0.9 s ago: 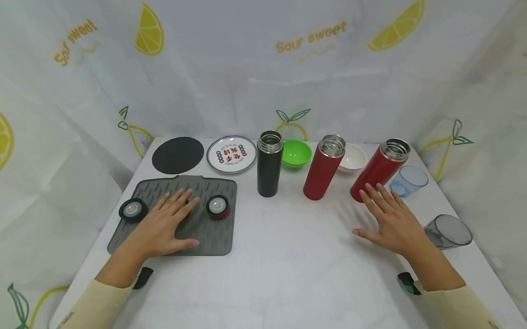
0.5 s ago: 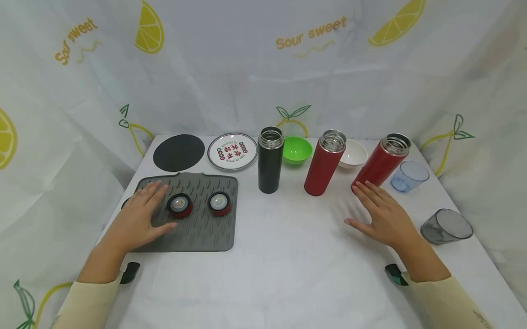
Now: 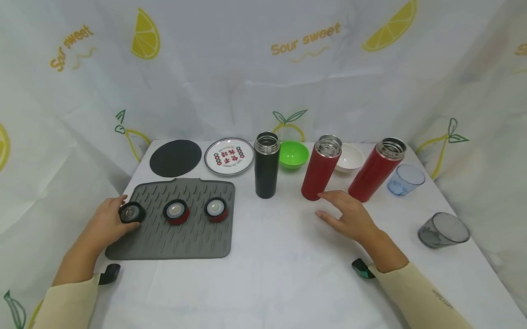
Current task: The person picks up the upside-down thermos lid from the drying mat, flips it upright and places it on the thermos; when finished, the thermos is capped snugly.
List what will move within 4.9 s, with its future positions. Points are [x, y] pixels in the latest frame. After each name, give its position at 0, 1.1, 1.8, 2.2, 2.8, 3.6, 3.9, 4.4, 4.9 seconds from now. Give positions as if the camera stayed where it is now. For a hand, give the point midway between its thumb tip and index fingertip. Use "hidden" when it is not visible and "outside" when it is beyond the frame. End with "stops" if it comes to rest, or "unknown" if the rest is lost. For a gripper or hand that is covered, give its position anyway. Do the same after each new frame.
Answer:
black thermos lid: [131, 213] [276, 206] [276, 196] [262, 149] [266, 134] stops
left hand: [137, 212] [282, 205] [277, 189] [267, 148] [270, 132] [274, 133] [271, 136] [255, 135] [270, 133]
right hand: [325, 206] [287, 202] [284, 196] [285, 175] [276, 162] stops

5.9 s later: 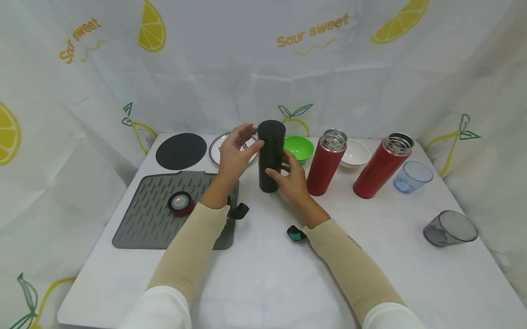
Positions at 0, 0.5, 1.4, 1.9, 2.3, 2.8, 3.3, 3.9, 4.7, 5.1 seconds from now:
red thermos lid with steel top: [180, 204] [180, 204] [180, 204] [180, 204] [181, 203] [197, 188] [271, 183] [306, 179] [324, 141] [339, 129]
left hand: [263, 132] [282, 129] [279, 132] [232, 162] [191, 198] [208, 190] [280, 183] [306, 177] [328, 140] [344, 129]
right hand: [279, 157] [279, 158] [280, 159] [284, 168] [288, 182] [293, 182] [296, 185] [312, 180] [343, 164] [338, 160]

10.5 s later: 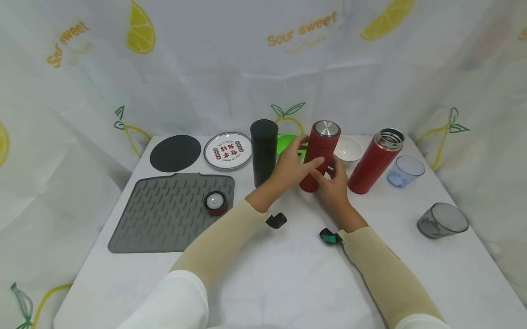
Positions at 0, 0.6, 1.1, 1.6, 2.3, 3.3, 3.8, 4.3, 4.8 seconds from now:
red thermos lid with steel top: [216, 203] [214, 200] [221, 199] [273, 187] [294, 184] [397, 147] [395, 133] stops
left hand: [322, 147] [230, 193] [230, 200] [280, 187] [295, 184] [400, 147] [402, 131] [399, 134] [399, 135]
right hand: [327, 159] [339, 159] [335, 171] [305, 185] [302, 184] [400, 154] [386, 154] stops

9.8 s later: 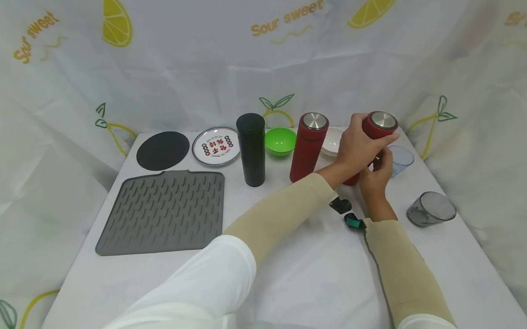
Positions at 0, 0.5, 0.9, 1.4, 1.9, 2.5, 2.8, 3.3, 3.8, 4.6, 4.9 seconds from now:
left hand: [390, 124] [391, 121] [390, 125] [383, 124] [388, 124] [378, 121] [386, 120] [376, 122] [386, 120] [380, 127] [388, 128]

